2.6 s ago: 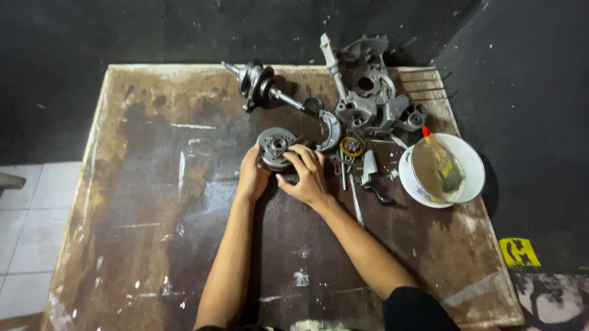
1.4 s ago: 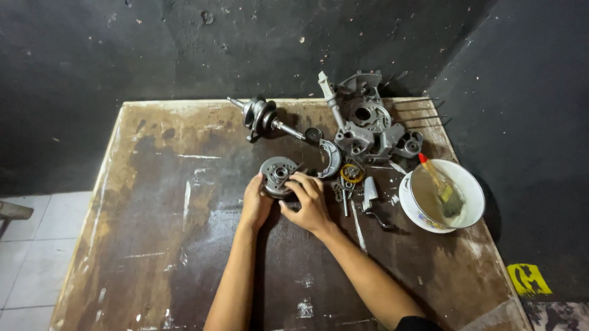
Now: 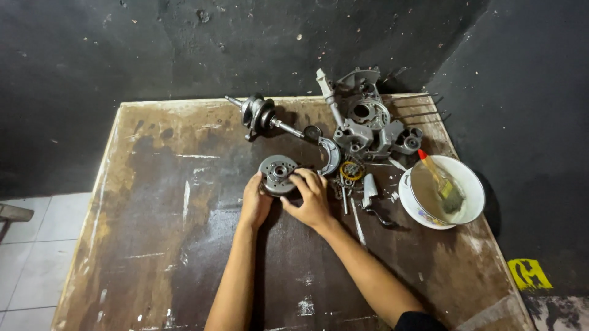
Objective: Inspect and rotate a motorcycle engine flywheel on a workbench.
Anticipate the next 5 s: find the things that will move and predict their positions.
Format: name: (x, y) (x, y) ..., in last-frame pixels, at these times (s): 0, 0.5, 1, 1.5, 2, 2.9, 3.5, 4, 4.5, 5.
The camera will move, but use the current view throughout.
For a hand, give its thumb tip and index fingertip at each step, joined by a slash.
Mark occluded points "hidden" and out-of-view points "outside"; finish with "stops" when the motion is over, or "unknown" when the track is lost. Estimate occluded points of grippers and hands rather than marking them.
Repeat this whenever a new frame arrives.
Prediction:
left hand: (258, 173)/(270, 169) (257, 172)/(269, 168) (258, 172)/(270, 168) (258, 172)/(270, 169) (258, 172)/(271, 169) (270, 177)/(270, 169) stops

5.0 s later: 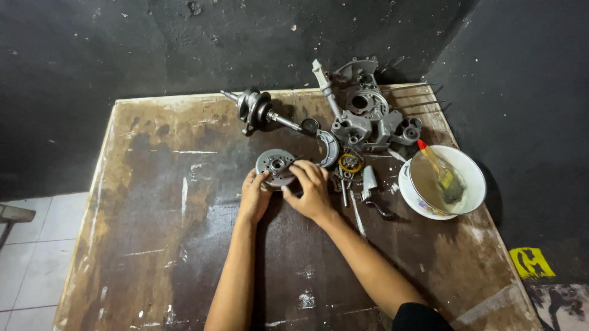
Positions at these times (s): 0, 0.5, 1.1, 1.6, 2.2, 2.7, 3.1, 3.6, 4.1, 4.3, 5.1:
small dark piece of sandpaper: (290, 175) (280, 181) (281, 180) (288, 173) (289, 173) (283, 178) (282, 178) (289, 172) (284, 177) (281, 179) (288, 173)
right hand: (285, 188)/(292, 169) (277, 201)/(281, 180) (278, 197)/(280, 180) (286, 186)/(290, 172) (286, 186)/(290, 171) (282, 194)/(283, 180) (280, 194)/(282, 178) (285, 189)/(290, 169) (282, 192)/(284, 176) (283, 193)/(284, 177) (286, 185)/(292, 168)

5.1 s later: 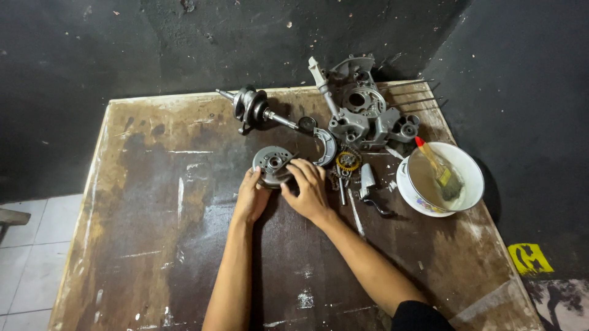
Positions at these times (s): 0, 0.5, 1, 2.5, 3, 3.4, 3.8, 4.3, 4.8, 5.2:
small dark piece of sandpaper: (285, 172) (279, 178) (287, 172) (288, 171) (282, 180) (280, 182) (279, 182) (288, 172) (277, 179) (283, 179)
right hand: (283, 184)/(289, 167) (278, 195)/(279, 176) (284, 185)/(287, 169) (278, 193)/(287, 164) (279, 196)/(282, 176) (281, 194)/(283, 174) (280, 194)/(281, 174) (282, 189)/(290, 165) (274, 194)/(279, 177) (277, 191)/(282, 178)

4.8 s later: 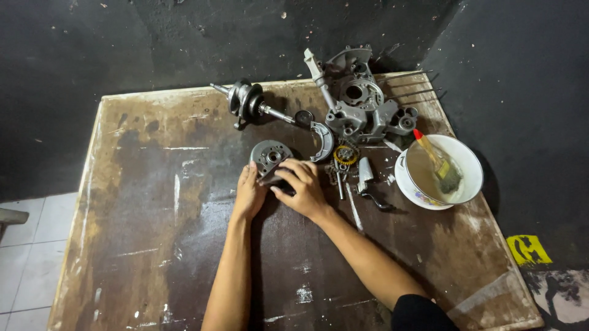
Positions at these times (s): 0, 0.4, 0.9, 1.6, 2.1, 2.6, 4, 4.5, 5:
small dark piece of sandpaper: (275, 175) (281, 174) (279, 178) (280, 173) (283, 170) (281, 170) (282, 172) (285, 169) (289, 170)
left hand: (250, 163)/(262, 164) (247, 161)/(260, 162) (248, 161)/(260, 163) (247, 160)/(261, 158) (247, 160)/(261, 159) (247, 162)/(261, 159) (248, 161)/(261, 159) (243, 162)/(263, 156) (268, 172)/(268, 163)
right hand: (273, 189)/(277, 173) (275, 187)/(280, 173) (274, 192)/(278, 175) (275, 190)/(280, 168) (273, 190)/(283, 161) (272, 194)/(281, 161) (275, 189)/(283, 168) (274, 186)/(285, 157) (279, 184)/(289, 156)

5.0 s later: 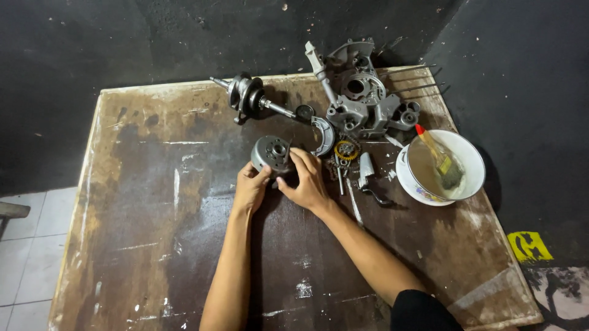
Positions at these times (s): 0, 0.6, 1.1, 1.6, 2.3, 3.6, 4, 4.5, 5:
small dark piece of sandpaper: (290, 165) (283, 169) (283, 165) (289, 165) (284, 167) (280, 168) (287, 165) (278, 170) (283, 166)
left hand: (268, 167)/(269, 158) (261, 162)/(272, 166) (256, 160)/(272, 167) (261, 163)/(270, 159) (272, 171)/(274, 163) (260, 160)/(270, 162) (257, 159)/(268, 163) (255, 158)/(269, 161) (271, 168)/(273, 159)
right hand: (280, 179)/(290, 151) (278, 182)/(286, 163) (281, 180)/(285, 159) (282, 180)/(291, 153) (283, 181)/(286, 163) (278, 182)/(284, 165) (279, 177)/(290, 154) (278, 182)/(283, 165) (282, 173)/(289, 159)

